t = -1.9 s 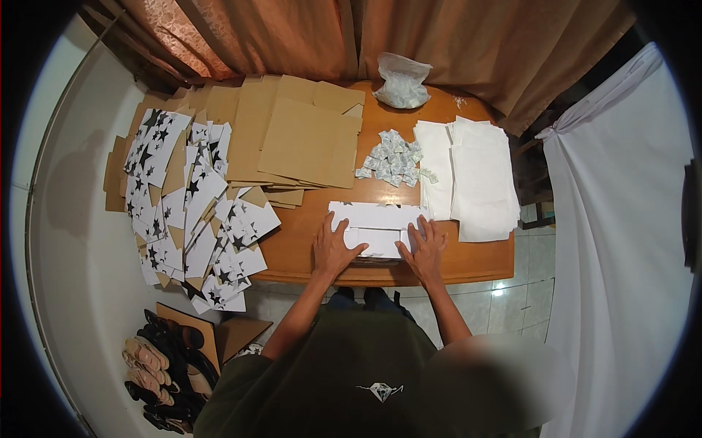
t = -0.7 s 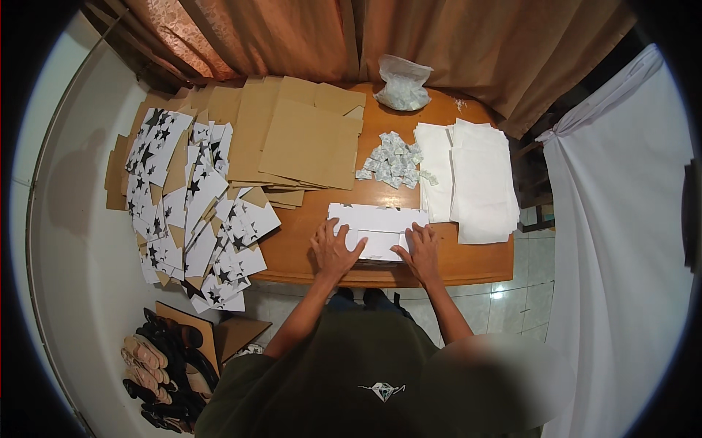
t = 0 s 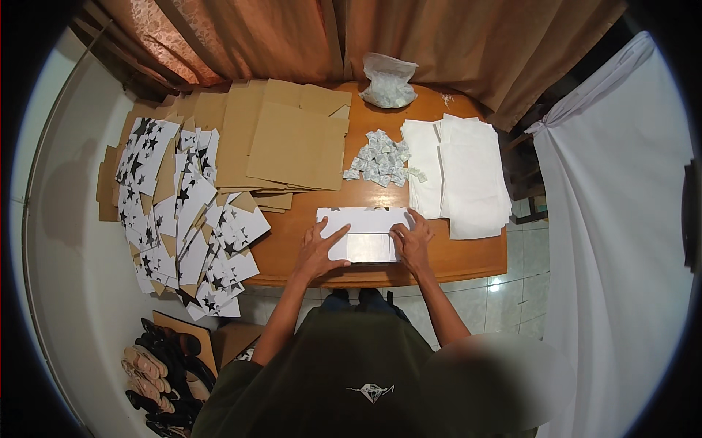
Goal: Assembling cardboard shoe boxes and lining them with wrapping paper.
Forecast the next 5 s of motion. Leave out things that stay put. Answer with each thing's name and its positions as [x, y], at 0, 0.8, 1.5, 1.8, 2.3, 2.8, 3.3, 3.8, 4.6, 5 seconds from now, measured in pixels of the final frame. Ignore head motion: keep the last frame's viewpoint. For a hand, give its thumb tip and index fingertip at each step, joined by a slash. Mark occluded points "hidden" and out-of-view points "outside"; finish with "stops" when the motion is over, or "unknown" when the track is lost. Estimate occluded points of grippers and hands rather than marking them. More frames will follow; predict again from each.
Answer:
white star-patterned shoe box: [367, 235] [368, 234] [367, 230] [367, 227] [368, 208] [368, 197] [366, 215] [363, 222] [363, 233] [362, 231]
left hand: [350, 264]/[344, 230] [351, 264]/[344, 226] [340, 242]/[315, 214] [340, 240]/[314, 213] [338, 233]/[301, 201] [329, 213]/[294, 181] [332, 220]/[295, 188] [346, 234]/[297, 200] [345, 237]/[318, 205] [364, 228]/[360, 211]
right hand: [392, 235]/[394, 229] [393, 227]/[416, 204] [401, 221]/[415, 216] [402, 219]/[415, 213] [402, 219]/[431, 198] [408, 214]/[434, 187] [402, 216]/[433, 192] [387, 230]/[428, 197] [380, 243]/[410, 218] [384, 245]/[391, 231]

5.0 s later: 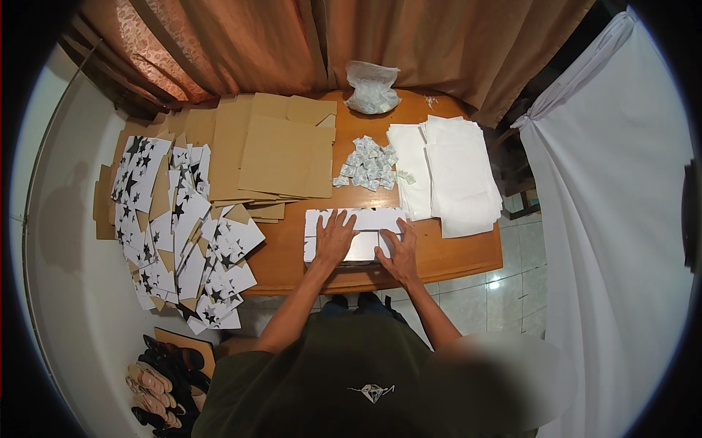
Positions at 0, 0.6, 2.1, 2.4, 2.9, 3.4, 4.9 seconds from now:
left hand: [356, 233]/[352, 217] [357, 238]/[352, 218] [278, 240]/[281, 231] [293, 245]/[290, 241] [305, 243]/[300, 231] [310, 234]/[313, 233] [315, 242]/[307, 226]
right hand: [377, 249]/[383, 234] [374, 251]/[396, 230] [411, 242]/[409, 228] [375, 248]/[384, 239] [384, 250]/[392, 247] [393, 250]/[397, 243] [389, 252]/[399, 234]

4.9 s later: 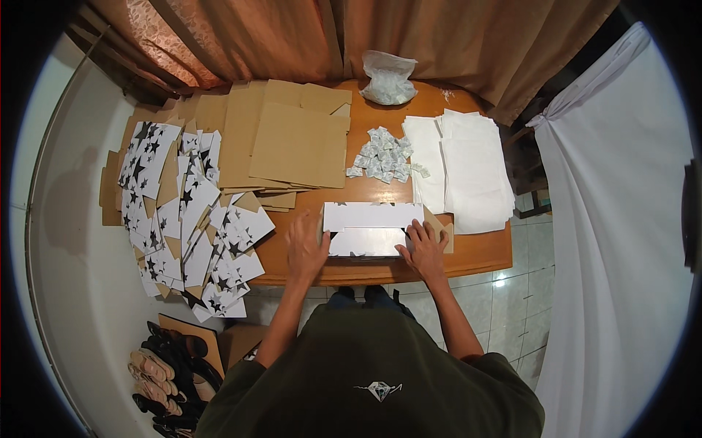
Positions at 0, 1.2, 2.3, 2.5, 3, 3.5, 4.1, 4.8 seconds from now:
left hand: [326, 232]/[318, 216] [379, 262]/[383, 227] [383, 261]/[389, 230] [383, 261]/[390, 230] [382, 262]/[390, 231] [382, 263]/[387, 234] [322, 237]/[317, 221] [348, 247]/[343, 227]
right hand: [399, 246]/[410, 227] [405, 256]/[407, 229] [399, 258]/[400, 235] [399, 259]/[399, 237] [396, 257]/[396, 240] [390, 249]/[416, 216] [392, 249]/[419, 216] [361, 229]/[359, 216]

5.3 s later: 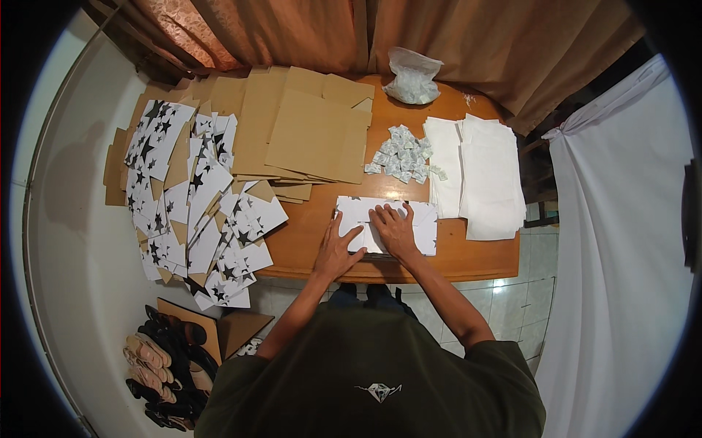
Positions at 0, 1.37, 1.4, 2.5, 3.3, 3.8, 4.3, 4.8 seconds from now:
white star-patterned shoe box: [385, 228] [388, 224] [387, 222] [382, 224] [384, 228] [386, 223] [390, 217] [392, 212]
left hand: [365, 250]/[361, 227] [353, 234]/[335, 213] [352, 233]/[333, 210] [339, 236]/[327, 223] [326, 216]/[339, 223] [339, 214]/[331, 192] [343, 220]/[335, 202] [348, 223]/[340, 196]
right hand: [380, 224]/[374, 211] [419, 235]/[437, 221] [420, 234]/[438, 219] [419, 242]/[431, 223] [406, 235]/[424, 233] [406, 246]/[439, 233] [433, 231]/[451, 224] [428, 227]/[442, 215]

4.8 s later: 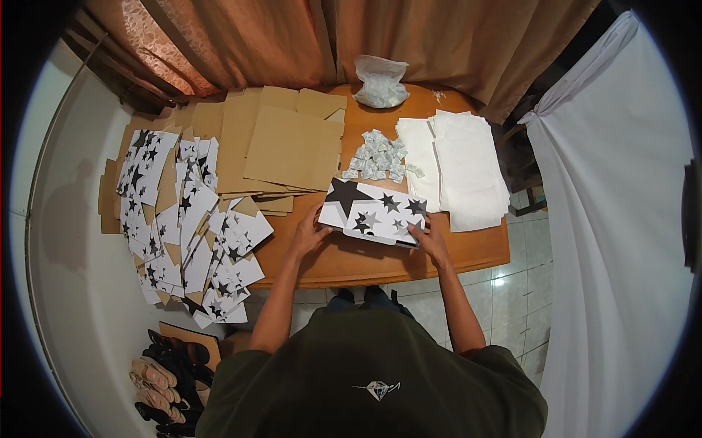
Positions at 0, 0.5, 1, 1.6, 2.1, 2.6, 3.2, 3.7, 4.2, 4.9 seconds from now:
white star-patterned shoe box: [373, 214] [372, 224] [375, 218] [372, 213] [374, 211] [363, 210] [358, 212] [364, 205] stops
white wrapping paper sheet: [471, 171] [471, 171] [471, 171] [471, 171] [471, 171] [471, 171] [471, 171] [471, 171] [469, 179] [459, 186]
left hand: [333, 229]/[323, 204] [328, 246]/[323, 222] [326, 188]/[322, 185] [327, 206]/[326, 185] [331, 220]/[322, 205] [326, 231]/[316, 216] [324, 232]/[314, 219] [386, 217]/[381, 202] [451, 216]/[444, 209] [444, 195]/[435, 191]
right hand: [412, 225]/[425, 212] [418, 230]/[425, 213] [427, 194]/[425, 189] [412, 203]/[416, 187] [412, 209]/[428, 195] [413, 217]/[414, 210] [407, 219]/[410, 212] [448, 225]/[457, 218] [488, 224]/[493, 217] [486, 198]/[489, 192]

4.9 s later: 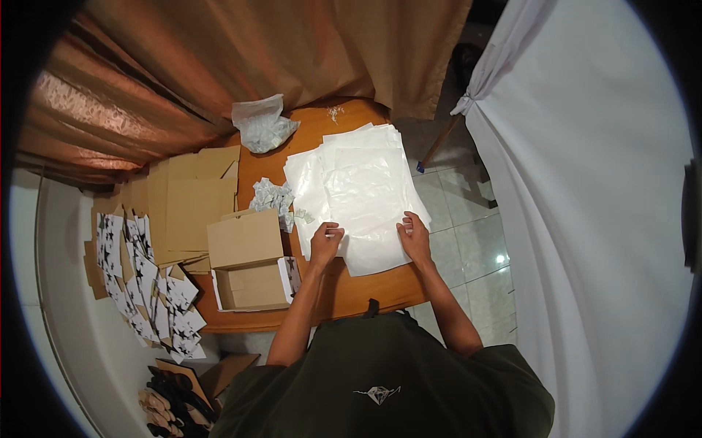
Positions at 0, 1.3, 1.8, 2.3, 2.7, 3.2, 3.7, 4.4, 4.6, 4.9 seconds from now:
white wrapping paper sheet: [367, 212] [357, 224] [344, 234] [333, 260] [334, 252] [346, 246] [353, 235] [363, 246] [363, 249] [357, 235]
left hand: [343, 231]/[337, 225] [342, 209]/[341, 173] [297, 240]/[293, 229] [263, 266]/[261, 262] [272, 261]/[271, 254] [314, 255]/[314, 240] [330, 236]/[336, 231] [330, 222]/[309, 199] [343, 234]/[338, 224] [323, 226]/[318, 216]
right hand: [398, 225]/[405, 213] [386, 215]/[383, 210] [392, 237]/[391, 226] [384, 217]/[383, 211] [382, 232]/[387, 218] [376, 240]/[381, 230] [357, 254]/[364, 236] [382, 236]/[382, 221] [372, 241]/[373, 225] [388, 220]/[393, 206]

